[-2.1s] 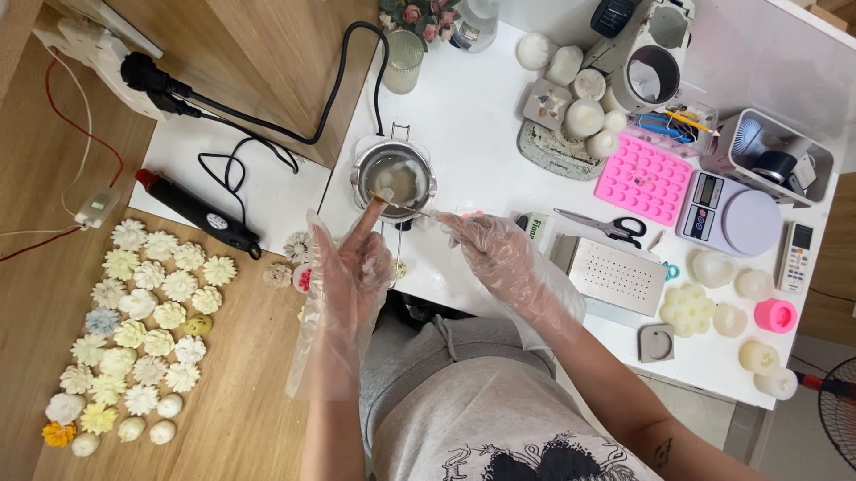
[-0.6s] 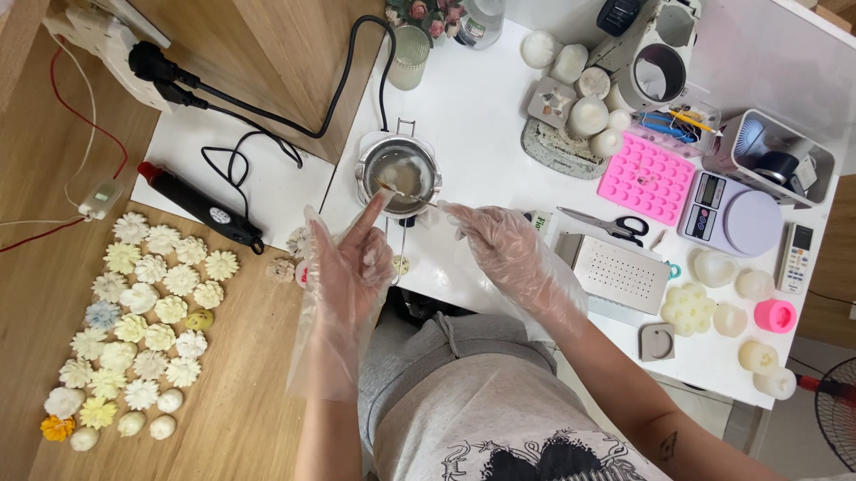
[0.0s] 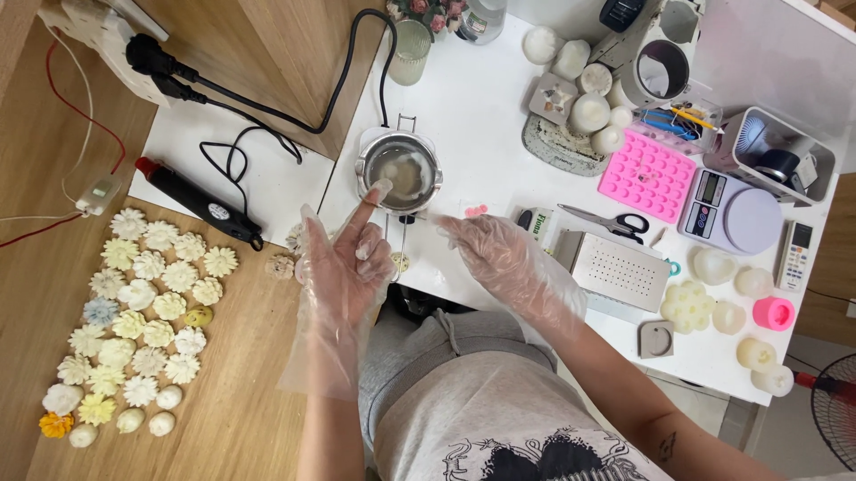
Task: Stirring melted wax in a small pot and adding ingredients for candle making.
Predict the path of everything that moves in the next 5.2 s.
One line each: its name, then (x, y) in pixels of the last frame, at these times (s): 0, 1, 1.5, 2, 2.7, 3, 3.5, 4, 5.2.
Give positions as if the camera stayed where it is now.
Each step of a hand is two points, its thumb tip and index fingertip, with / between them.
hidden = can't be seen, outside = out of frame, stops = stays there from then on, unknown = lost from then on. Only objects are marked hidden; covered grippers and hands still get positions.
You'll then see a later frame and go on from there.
small gold stirring spoon: (416, 210) (404, 172) (398, 175) (396, 165) (416, 176) (412, 166) (409, 172) (402, 169) (412, 157)
left hand: (297, 213)/(382, 197) (408, 235)/(408, 234) (414, 233)/(434, 240) stops
right hand: (459, 242)/(440, 215) (415, 175)/(408, 168) (425, 181)/(405, 168) (402, 169)/(410, 159) (415, 151)/(425, 153) (425, 134)/(424, 156) (420, 168)/(421, 166) (404, 161)/(408, 154) (415, 147)/(418, 151)

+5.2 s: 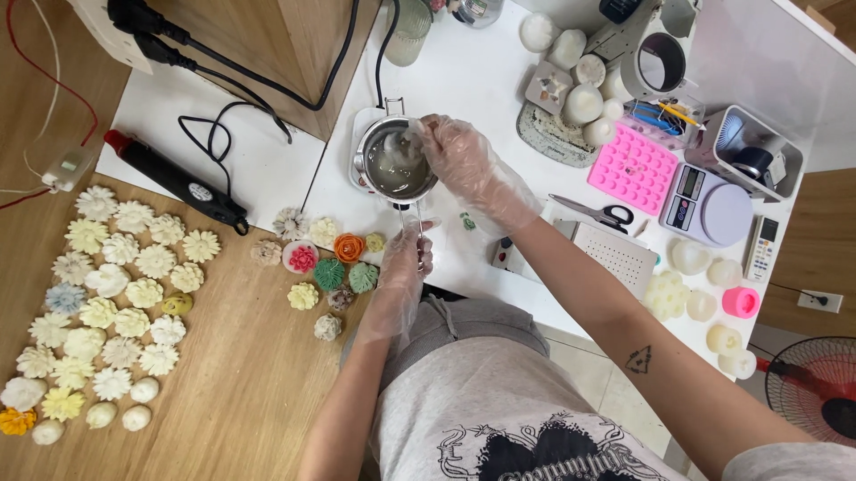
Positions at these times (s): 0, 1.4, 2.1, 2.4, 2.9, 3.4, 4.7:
small gold stirring spoon: (415, 138) (411, 151) (404, 150) (401, 145) (401, 152) (411, 149) (420, 144)
right hand: (420, 127)/(421, 132) (410, 143)/(432, 158) (399, 171)/(392, 162) (395, 169)/(386, 159) (407, 164)/(401, 152) (409, 147)/(416, 143) (419, 147)/(424, 142)

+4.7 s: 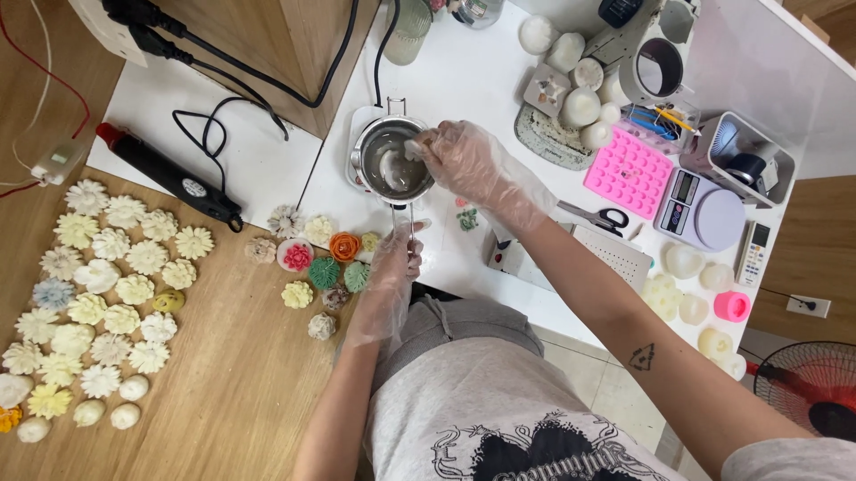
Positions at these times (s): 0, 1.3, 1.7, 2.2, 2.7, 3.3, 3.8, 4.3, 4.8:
small gold stirring spoon: (417, 143) (404, 148) (403, 144) (398, 146) (404, 137) (402, 156) (402, 157) (399, 153) (410, 150)
right hand: (417, 146)/(422, 141) (400, 154)/(400, 150) (403, 148)/(405, 141) (402, 153)/(396, 141) (405, 139)/(404, 135) (408, 156)/(405, 151) (400, 164)/(399, 156) (396, 165)/(390, 161) (412, 155)/(407, 146)

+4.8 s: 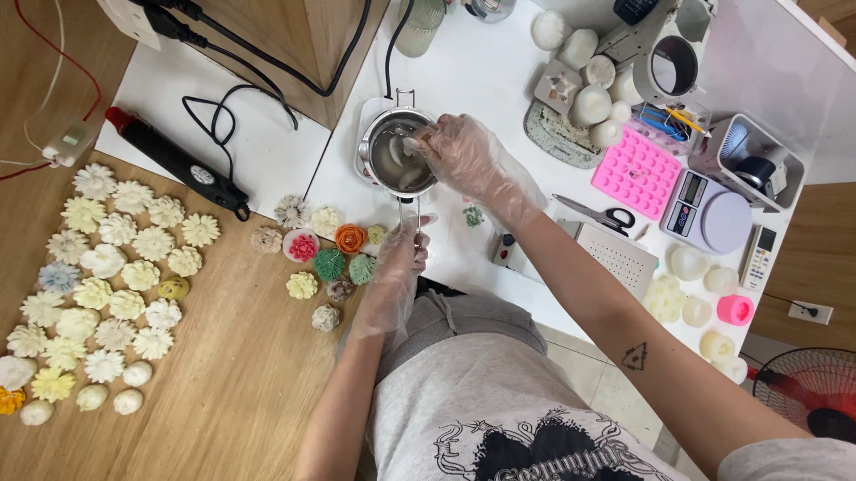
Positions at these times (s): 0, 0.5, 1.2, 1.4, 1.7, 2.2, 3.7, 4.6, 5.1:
small gold stirring spoon: (419, 144) (413, 140) (430, 138) (431, 144) (429, 148) (431, 150) (411, 169) (414, 162) (416, 162)
right hand: (421, 150)/(416, 140) (413, 143)/(410, 135) (438, 125)/(444, 126) (433, 140)/(427, 144) (441, 129)/(434, 132) (447, 126)/(441, 136) (434, 180)/(422, 160) (449, 137)/(433, 149) (459, 136)/(443, 148)

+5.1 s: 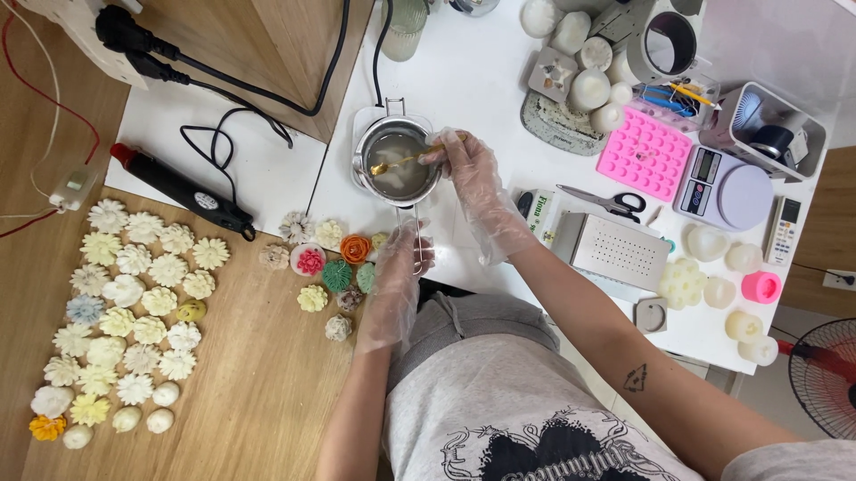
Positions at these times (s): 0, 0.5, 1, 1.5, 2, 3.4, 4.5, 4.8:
left hand: (411, 221)/(427, 225) (329, 171)/(324, 175) (364, 151)/(359, 173) (359, 164)/(361, 175) (336, 156)/(348, 170) (357, 183)/(348, 166) (353, 189)/(350, 169) (349, 179)/(342, 160)

